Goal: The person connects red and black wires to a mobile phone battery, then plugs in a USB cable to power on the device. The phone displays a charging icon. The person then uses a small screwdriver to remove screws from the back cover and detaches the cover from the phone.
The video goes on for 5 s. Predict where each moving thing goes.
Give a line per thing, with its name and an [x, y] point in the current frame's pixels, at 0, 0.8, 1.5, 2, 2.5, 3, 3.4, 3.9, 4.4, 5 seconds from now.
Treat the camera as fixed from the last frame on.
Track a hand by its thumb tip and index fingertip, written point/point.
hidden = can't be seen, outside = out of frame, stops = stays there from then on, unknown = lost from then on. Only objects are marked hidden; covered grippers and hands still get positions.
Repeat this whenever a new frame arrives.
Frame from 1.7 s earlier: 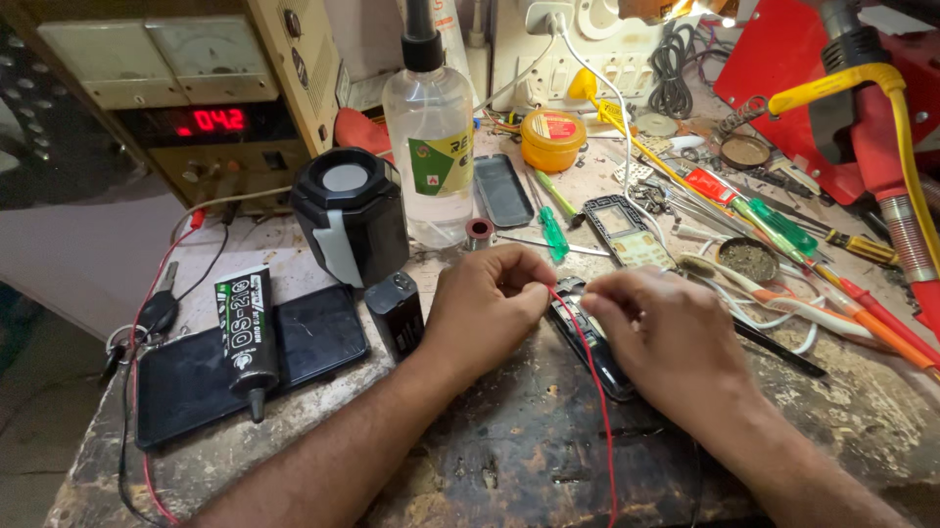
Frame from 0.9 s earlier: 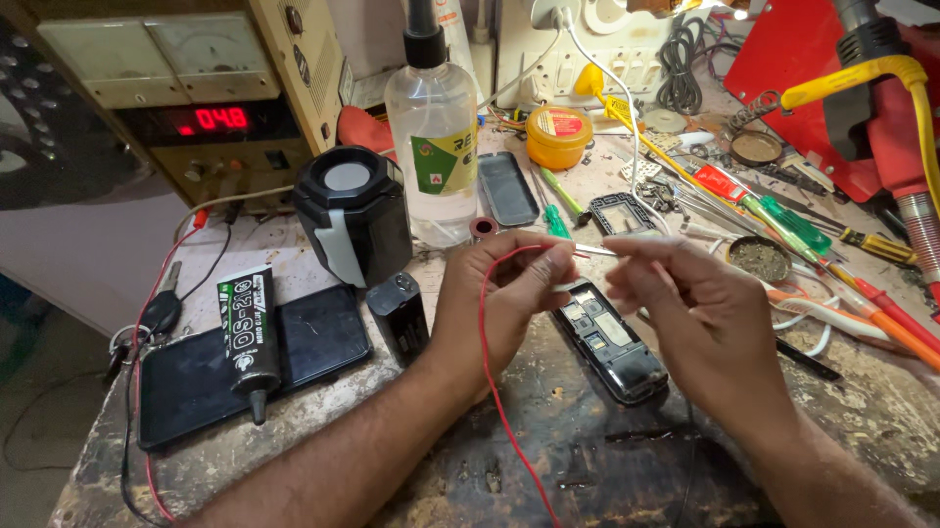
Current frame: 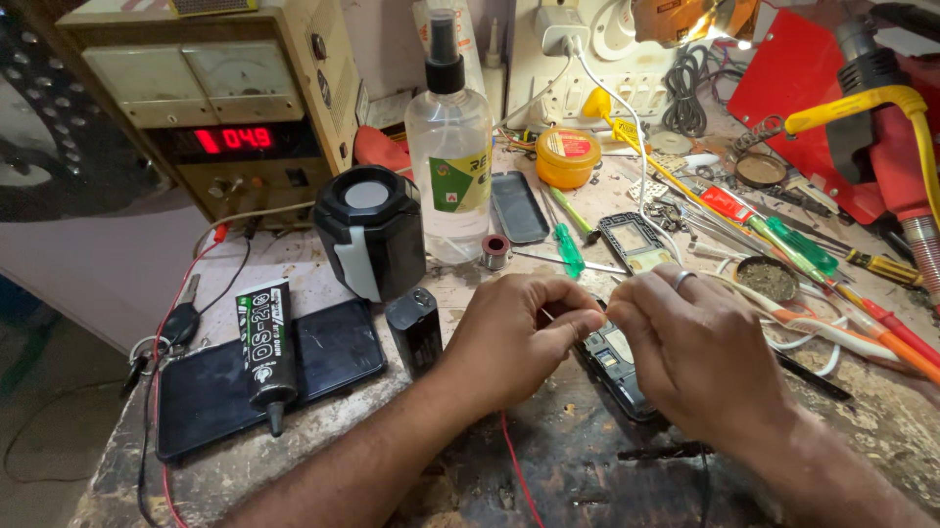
red power lead wire: [515, 462] [515, 468] [524, 479] [529, 483] [531, 484] [530, 485] [528, 470] stops
black power lead wire: [705, 481] [691, 475] [706, 495] [709, 499] [710, 503] [702, 494] [701, 468] [702, 465] [701, 477] [705, 476]
left hand: [598, 321]/[591, 316] [585, 309]/[581, 302] [569, 327]/[557, 325] stops
right hand: [618, 309]/[625, 306] [606, 309]/[606, 301] [625, 314]/[633, 289] [617, 325]/[616, 303] [614, 326]/[611, 305] [609, 322]/[604, 303] stops

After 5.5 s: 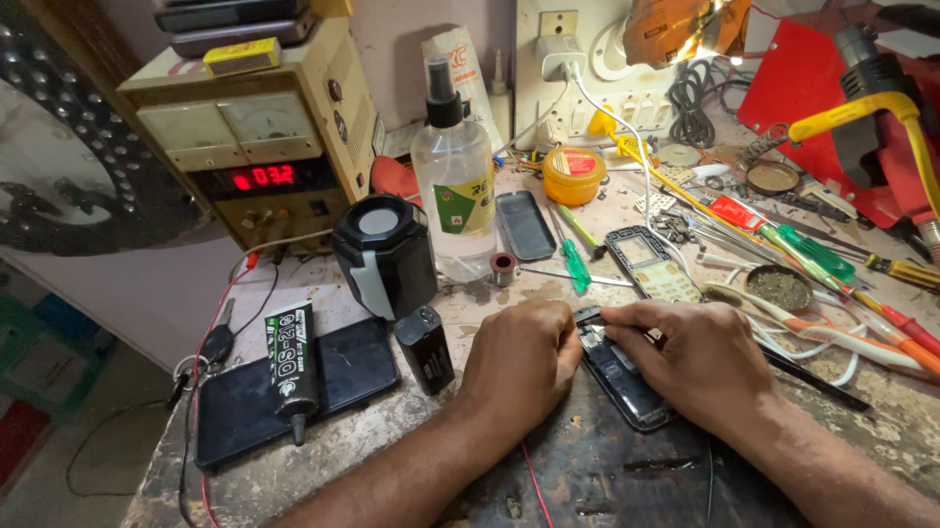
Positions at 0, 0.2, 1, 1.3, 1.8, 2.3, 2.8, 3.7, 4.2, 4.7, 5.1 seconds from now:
black power lead wire: [711, 478] [710, 481] [710, 485] [709, 484] [714, 483] [716, 491] stops

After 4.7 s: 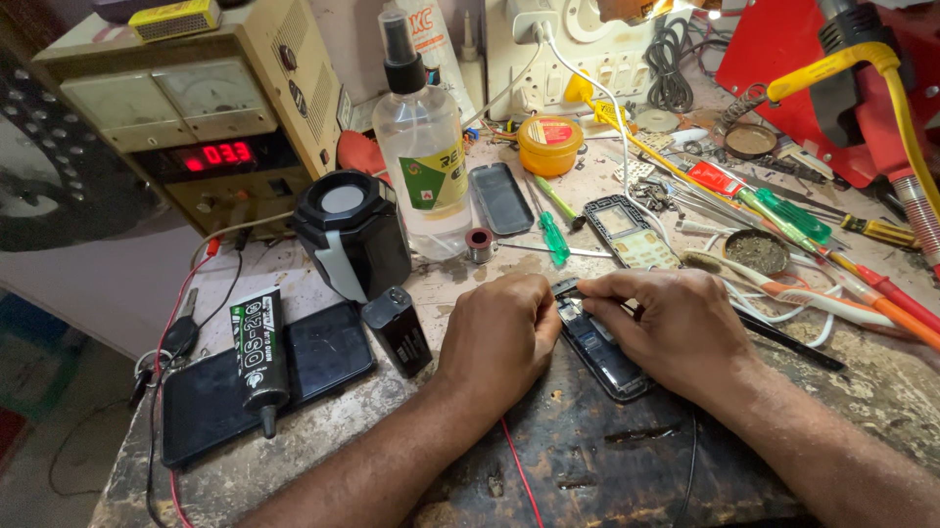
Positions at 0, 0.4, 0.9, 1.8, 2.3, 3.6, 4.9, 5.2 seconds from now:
black keypad mobile phone: [601, 343] [601, 343] [601, 343] [599, 333] [630, 330] [591, 314] [611, 319] [610, 314]
flat phone battery: hidden hidden hidden [687, 308] [687, 308] [630, 310] [614, 300] [610, 301]
red power lead wire: [519, 466] [517, 464] [508, 439] [544, 404] stops
left hand: [551, 310]/[542, 315] [552, 306]/[542, 307] [524, 286]/[528, 255] [588, 324]/[578, 238] [623, 308]/[635, 287] [579, 288]/[603, 267] [574, 281]/[607, 272] [607, 323]/[616, 276]
right hand: [588, 304]/[586, 286] [591, 306]/[586, 283] [620, 269]/[607, 236] [602, 408]/[633, 351] [610, 407]/[646, 341] [665, 338]/[655, 270] [631, 355]/[632, 289] [627, 364]/[639, 301]

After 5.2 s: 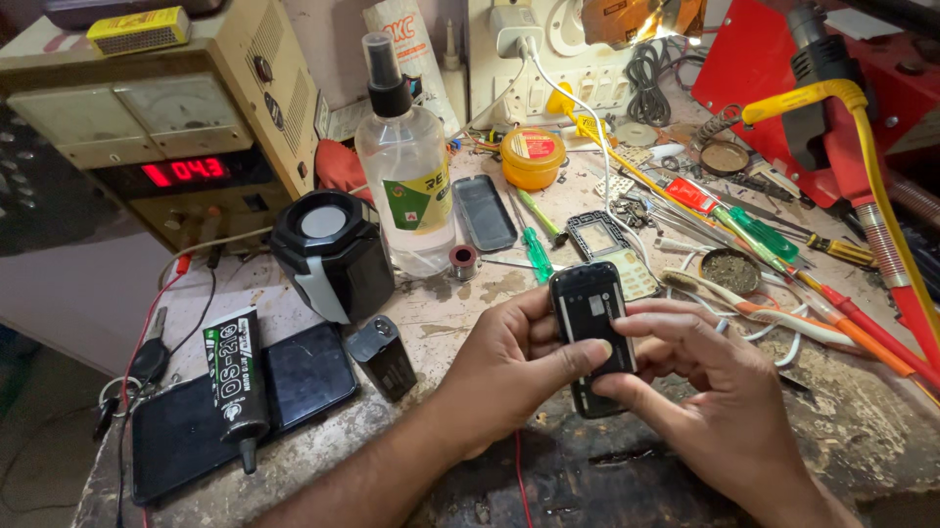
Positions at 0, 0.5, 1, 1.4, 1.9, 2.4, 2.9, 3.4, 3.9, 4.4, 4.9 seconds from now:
black keypad mobile phone: [593, 340] [631, 354] [577, 333] [558, 315] [548, 307] [579, 205] [567, 202] [569, 204] [569, 202] [556, 201] [558, 206]
white USB charging cable: [607, 194] [607, 194] [607, 194] [674, 251] [780, 311] [685, 263] [799, 259] [803, 262] stops
left hand: [591, 350]/[599, 302] [580, 367]/[626, 329] [582, 325]/[580, 292] [577, 326]/[565, 294] [567, 314]/[554, 281] [602, 207]/[585, 194] [584, 204]/[590, 208] [583, 206]/[590, 207] [591, 205]/[596, 201] [596, 206]/[569, 197] [589, 211]/[588, 208]
right hand: [610, 387]/[621, 326] [680, 358]/[614, 323] [629, 377]/[614, 312] [699, 244]/[701, 232] [787, 194]/[799, 176] [680, 194]/[677, 179] [645, 240]/[642, 224] [641, 245]/[644, 229] [640, 249]/[639, 230] [634, 243]/[639, 230] [630, 255]/[635, 235]

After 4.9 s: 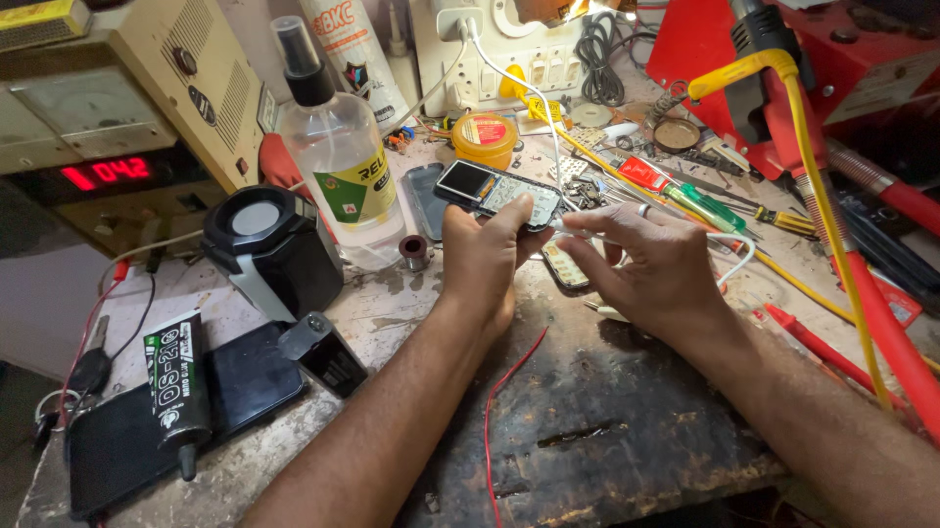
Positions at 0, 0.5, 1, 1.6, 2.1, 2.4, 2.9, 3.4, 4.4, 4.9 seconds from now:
black keypad mobile phone: [498, 195] [517, 187] [522, 190] [512, 185] [507, 193] [506, 197] [507, 198] [511, 202] [493, 181] [517, 201]
white USB charging cable: [734, 241] [738, 240] [737, 229] [724, 222] [720, 213] [721, 211] [720, 212] [719, 213] [678, 171] [678, 171]
left hand: [528, 198]/[529, 196] [521, 189]/[542, 188] [519, 187]/[545, 187] [533, 189]/[536, 188] [531, 193]/[515, 196] [530, 198]/[512, 206] [528, 198]/[518, 205] [538, 205]/[524, 216] [539, 229]/[521, 187] [526, 210]/[528, 194]
right hand: [568, 241]/[571, 221] [584, 225]/[588, 205] [577, 239]/[582, 221] [573, 235]/[580, 220] [569, 238]/[579, 228] [566, 245]/[575, 232] [564, 244]/[572, 226] [565, 249]/[571, 243] [485, 203]/[500, 160] [553, 169]/[548, 141]

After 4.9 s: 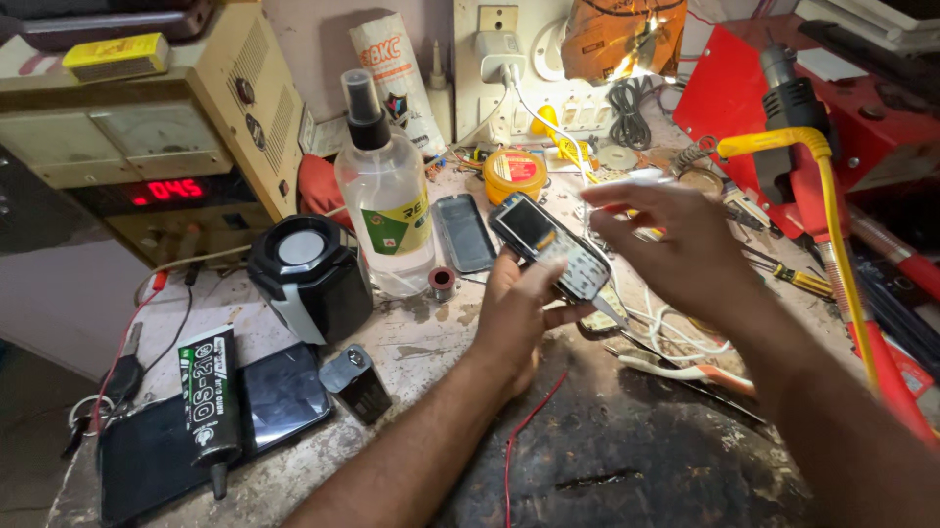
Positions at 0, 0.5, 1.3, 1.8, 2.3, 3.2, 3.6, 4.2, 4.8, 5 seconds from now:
black keypad mobile phone: [551, 248] [537, 223] [555, 281] [570, 288] [573, 294] [580, 302] stops
left hand: [560, 259]/[561, 241] [563, 244]/[552, 226] [572, 307]/[563, 276] [540, 274]/[574, 269] [549, 288]/[576, 275] [559, 292]/[586, 284] [560, 297]/[580, 287] [556, 304]/[571, 273] [556, 306]/[572, 284] [556, 304]/[571, 284]
right hand: [592, 224]/[587, 196] [714, 411]/[719, 373] [638, 292]/[629, 268] [593, 275]/[578, 257] [596, 287]/[581, 262] [600, 289]/[585, 261] [600, 289]/[577, 272] stops

